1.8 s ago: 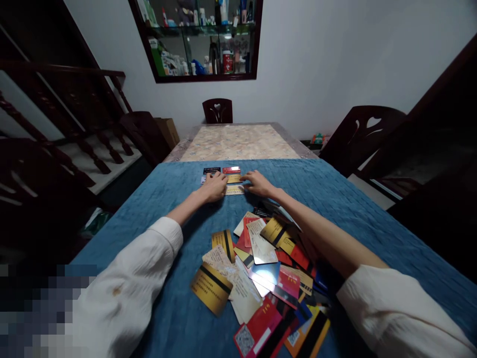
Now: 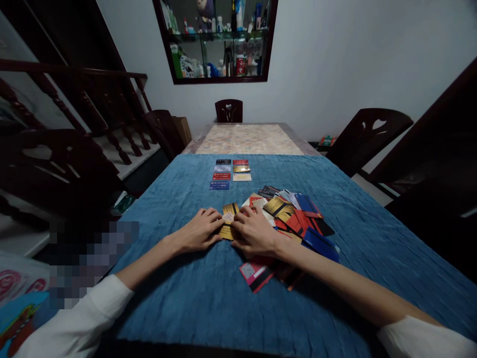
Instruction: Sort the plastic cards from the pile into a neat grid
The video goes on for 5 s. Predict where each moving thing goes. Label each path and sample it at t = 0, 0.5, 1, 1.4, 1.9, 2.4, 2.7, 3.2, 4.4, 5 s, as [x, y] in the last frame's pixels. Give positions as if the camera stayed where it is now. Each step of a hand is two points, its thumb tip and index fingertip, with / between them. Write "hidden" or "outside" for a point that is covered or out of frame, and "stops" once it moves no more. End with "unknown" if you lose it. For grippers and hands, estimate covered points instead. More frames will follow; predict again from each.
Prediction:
gold card with black stripe: [227, 232] [230, 227] [233, 214] [232, 211] [235, 207] [232, 202] [231, 201] [230, 203] [232, 200] [239, 196]
left hand: [222, 237]/[225, 228] [227, 233]/[224, 232] [221, 215]/[228, 217] [218, 215]/[228, 211] [221, 213]/[229, 212] [227, 206]/[230, 201] [225, 204]/[229, 202] [224, 205]/[225, 203] [224, 206]/[226, 191] [230, 204]/[236, 189]
right hand: [231, 245]/[233, 230] [236, 233]/[236, 228] [242, 215]/[236, 214] [247, 215]/[236, 206] [246, 205]/[243, 207] [236, 200]/[231, 199] [231, 199]/[228, 196] [239, 210]/[238, 199] [245, 203]/[240, 192] [250, 203]/[247, 191]

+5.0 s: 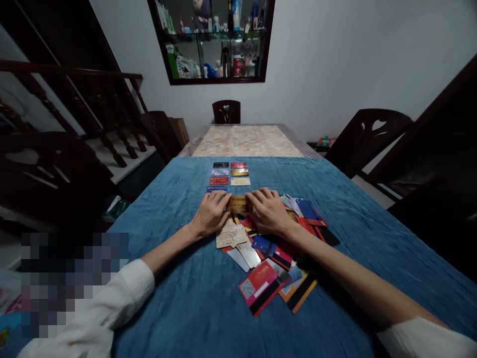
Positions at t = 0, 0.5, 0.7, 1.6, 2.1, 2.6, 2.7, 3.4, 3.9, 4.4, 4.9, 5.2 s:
gold card with black stripe: [238, 203] [240, 191] [240, 185] [239, 170] stops
left hand: [228, 212]/[234, 196] [231, 199]/[235, 185] [231, 192]/[236, 180] [233, 175]/[234, 172] [233, 175]/[234, 175] [233, 175]/[234, 176] [233, 175]/[234, 176] [230, 175]/[234, 175] [232, 185]/[238, 180] [228, 210]/[234, 202] [229, 247]/[230, 234] [231, 248]/[229, 236]
right hand: [250, 211]/[246, 197] [252, 197]/[248, 185] [253, 191]/[247, 180] [249, 175]/[245, 171] [248, 176]/[245, 173] [247, 174]/[244, 173] [247, 174]/[244, 173] [250, 175]/[245, 172] [252, 181]/[246, 179] [244, 211]/[239, 208] [236, 246]/[234, 233] [237, 246]/[236, 234]

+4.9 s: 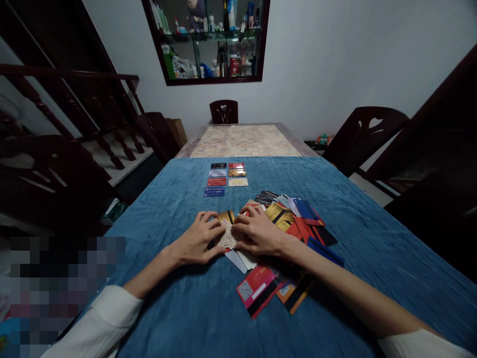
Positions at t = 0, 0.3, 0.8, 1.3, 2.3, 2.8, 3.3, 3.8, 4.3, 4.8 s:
beige card with printed text: [227, 238] [228, 238] [230, 231] [229, 220] [225, 215] [223, 214] [225, 220] [224, 218] [224, 215] [227, 213]
left hand: [226, 249]/[228, 236] [228, 251]/[226, 238] [221, 232]/[223, 237] [217, 222]/[225, 218] [220, 224]/[224, 222] [216, 217]/[220, 215] [213, 221]/[215, 220] [213, 218]/[216, 217] [213, 215]/[216, 208] [218, 220]/[220, 205]
right hand: [234, 248]/[232, 234] [234, 248]/[234, 236] [239, 232]/[231, 230] [241, 225]/[232, 215] [231, 209]/[225, 207] [217, 214]/[217, 211] [240, 218]/[230, 214] [237, 224]/[230, 210] [236, 219]/[231, 206] [239, 218]/[235, 205]

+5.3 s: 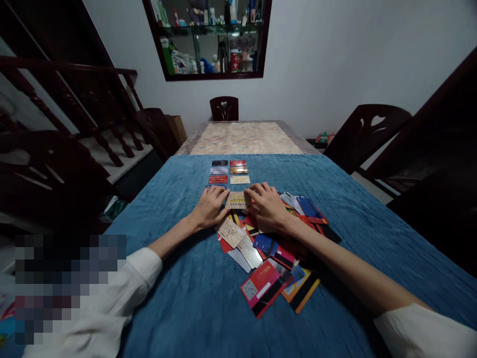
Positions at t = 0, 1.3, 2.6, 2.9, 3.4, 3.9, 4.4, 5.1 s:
beige card with printed text: [237, 200] [239, 176] stops
gold card with black stripe: [282, 213] [282, 213] [282, 213] [282, 213] [282, 213] [282, 213] [275, 213] [268, 214]
left hand: [228, 208]/[231, 192] [232, 183]/[233, 179] [231, 184]/[232, 182] [231, 184]/[234, 182] [235, 190]/[241, 185] [264, 211]/[266, 202] [272, 224]/[271, 215] [261, 227]/[260, 220]
right hand: [249, 207]/[245, 194] [248, 183]/[247, 180] unknown

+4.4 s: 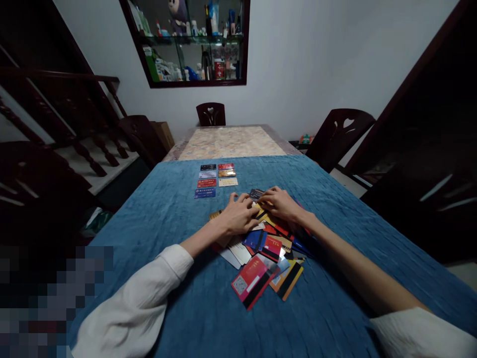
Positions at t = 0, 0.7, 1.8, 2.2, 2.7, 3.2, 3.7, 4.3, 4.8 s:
gold card with black stripe: [262, 212] [254, 212] [251, 206] [249, 206] [248, 205] [248, 203] [249, 202] [248, 198] [246, 196]
left hand: [260, 222]/[258, 214] [250, 226]/[248, 220] [241, 209]/[244, 214] [236, 208]/[249, 203] [236, 205]/[242, 206] [234, 201]/[241, 202] [235, 204]/[242, 196] [237, 207]/[241, 191] [234, 203]/[239, 186]
right hand: [262, 205]/[257, 203] [258, 224]/[253, 212] [259, 207]/[256, 210] [261, 206]/[254, 205] [261, 205]/[253, 200] [257, 207]/[252, 196] [259, 205]/[253, 197] [259, 204]/[254, 193] [255, 200]/[250, 188]

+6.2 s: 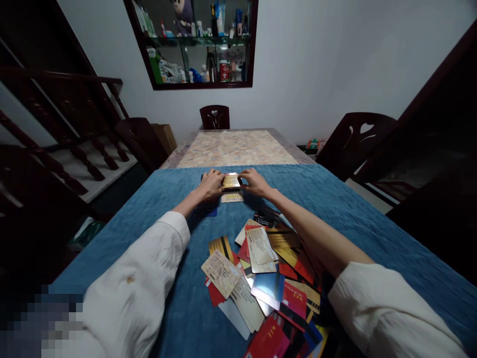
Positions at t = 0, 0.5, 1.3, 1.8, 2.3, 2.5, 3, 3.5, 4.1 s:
left hand: [222, 188]/[226, 181] [222, 189]/[225, 185] [222, 190]/[225, 190] [221, 191]/[224, 191] [223, 189]/[227, 186] [227, 193]/[231, 188] [246, 210]/[254, 204] [275, 231]/[284, 226] [276, 237]/[284, 232]
right hand: [241, 186]/[237, 182] [239, 188]/[237, 184] [239, 188]/[238, 186] [240, 187]/[238, 187] [246, 187]/[240, 184] [252, 188]/[246, 187] [276, 198]/[272, 201] [303, 222]/[308, 221] [299, 236]/[293, 228]

